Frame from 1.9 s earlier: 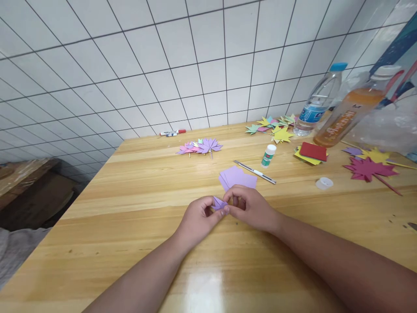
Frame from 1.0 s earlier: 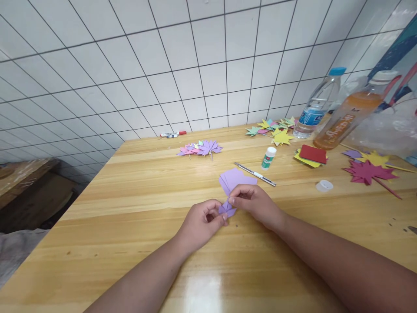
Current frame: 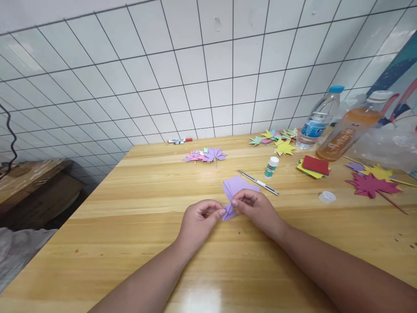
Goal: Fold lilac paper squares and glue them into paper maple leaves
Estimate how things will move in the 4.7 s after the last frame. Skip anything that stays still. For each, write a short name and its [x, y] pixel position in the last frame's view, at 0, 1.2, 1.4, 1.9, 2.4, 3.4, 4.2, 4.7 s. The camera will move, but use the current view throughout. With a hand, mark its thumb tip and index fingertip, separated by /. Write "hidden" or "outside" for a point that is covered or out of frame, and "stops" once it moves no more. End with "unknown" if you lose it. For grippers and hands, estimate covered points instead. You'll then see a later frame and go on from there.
left hand: [225, 210]/[223, 211] [228, 213]/[226, 215] [222, 205]/[220, 207] [231, 216]/[227, 208] [232, 224]/[230, 227] [231, 214]/[230, 219] [228, 214]/[230, 215] [226, 212]/[226, 218]
right hand: [231, 201]/[233, 204] [231, 204]/[229, 203] [230, 206]/[228, 187] [230, 211]/[228, 192] [229, 214]/[231, 217] [231, 210]/[229, 209] [231, 209]/[231, 210] [234, 198]/[229, 197]

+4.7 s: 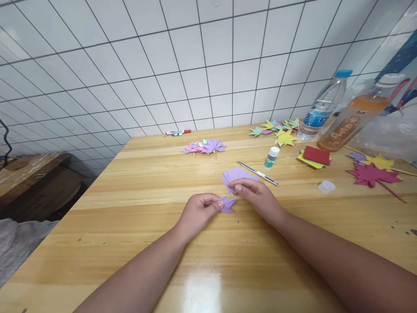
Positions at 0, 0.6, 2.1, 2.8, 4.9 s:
small folded lilac paper leaf piece: [227, 205] [226, 205] [195, 178] stops
lilac paper square: [240, 175] [240, 175] [231, 186] [218, 207] [224, 193]
left hand: [226, 203]/[225, 209] [223, 200]/[226, 208] [207, 192]/[217, 205] [218, 199]/[217, 203] [218, 197]/[217, 209]
right hand: [234, 190]/[228, 189] [226, 213]/[222, 189] [239, 190]/[234, 189] [237, 209]/[220, 206] unknown

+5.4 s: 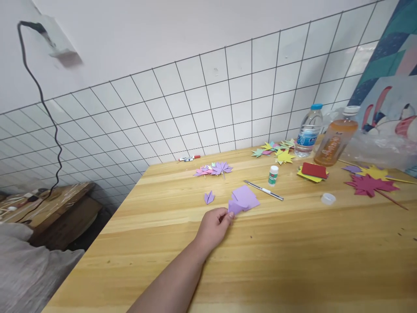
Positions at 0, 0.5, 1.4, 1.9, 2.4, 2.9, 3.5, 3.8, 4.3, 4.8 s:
lilac paper square: [237, 206] [234, 203] [239, 214] [237, 213] [235, 215] [234, 213] [220, 207] [235, 214] [246, 197] [240, 209]
left hand: [231, 213]/[231, 225] [231, 210]/[232, 222] [236, 217]/[232, 227] [236, 217]/[233, 226] [236, 218]/[232, 228] [236, 215]/[233, 225] [222, 210]/[217, 221] [236, 216]/[235, 225] [222, 205]/[223, 211] [229, 207]/[236, 207]

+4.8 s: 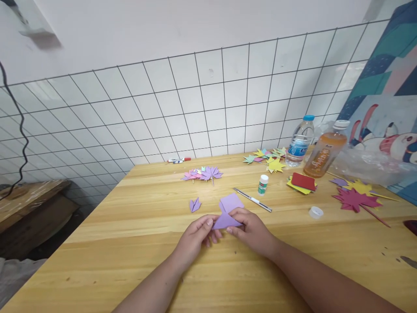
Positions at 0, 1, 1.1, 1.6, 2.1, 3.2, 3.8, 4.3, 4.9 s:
left hand: [214, 220]/[222, 219] [221, 225]/[223, 221] [223, 228]/[224, 227] [220, 223]/[218, 229] [224, 227]/[222, 230] [230, 239]/[227, 232] [229, 231]/[229, 229] [226, 224]/[227, 224] [226, 225]/[227, 224]
right hand: [228, 229]/[226, 231] [240, 226]/[226, 230] [240, 225]/[226, 230] [233, 227]/[222, 224] [225, 230]/[226, 229] [230, 219]/[234, 221] [228, 223]/[232, 225] [223, 225]/[224, 211] [227, 218]/[232, 231]

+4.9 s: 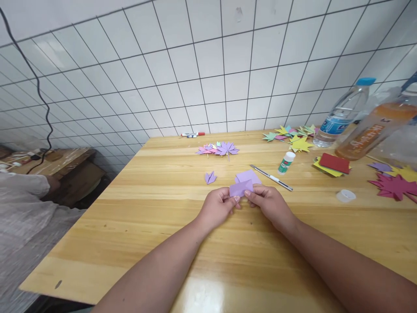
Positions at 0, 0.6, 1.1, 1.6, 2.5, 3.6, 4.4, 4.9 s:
lilac paper square: [241, 189] [246, 188] [251, 183] [246, 188] [243, 197] [245, 208] [245, 208] [244, 204]
left hand: [241, 197]/[242, 197] [240, 197]/[239, 202] [232, 191]/[234, 196] [239, 198]/[238, 203] [232, 195]/[231, 201] [237, 203]/[237, 211] [235, 204]/[237, 211] [236, 200]/[237, 207]
right hand: [244, 191]/[248, 203] [244, 191]/[244, 193] [251, 185]/[250, 189] [246, 191]/[248, 195] unknown

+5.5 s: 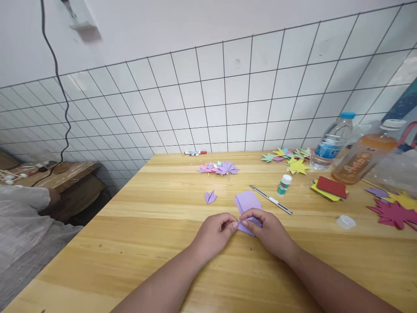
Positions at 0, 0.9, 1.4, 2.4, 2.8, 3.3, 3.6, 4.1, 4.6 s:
lilac paper square: [248, 226] [249, 228] [248, 223] [248, 223] [240, 218] [241, 216] [243, 217] [248, 217] [248, 217]
left hand: [236, 224]/[238, 231] [242, 230]/[241, 235] [238, 225]/[238, 233] [237, 227]/[236, 236] [237, 220]/[236, 225] [239, 221]/[238, 223] [239, 223]/[237, 230] [240, 224]/[240, 232] [242, 230]/[240, 231]
right hand: [244, 221]/[241, 222] [246, 218]/[246, 216] [247, 215]/[244, 211] [245, 220]/[244, 216] [242, 225]/[245, 224] [243, 223]/[251, 225] [242, 223]/[244, 222] [246, 215]/[251, 221] [248, 214]/[251, 219]

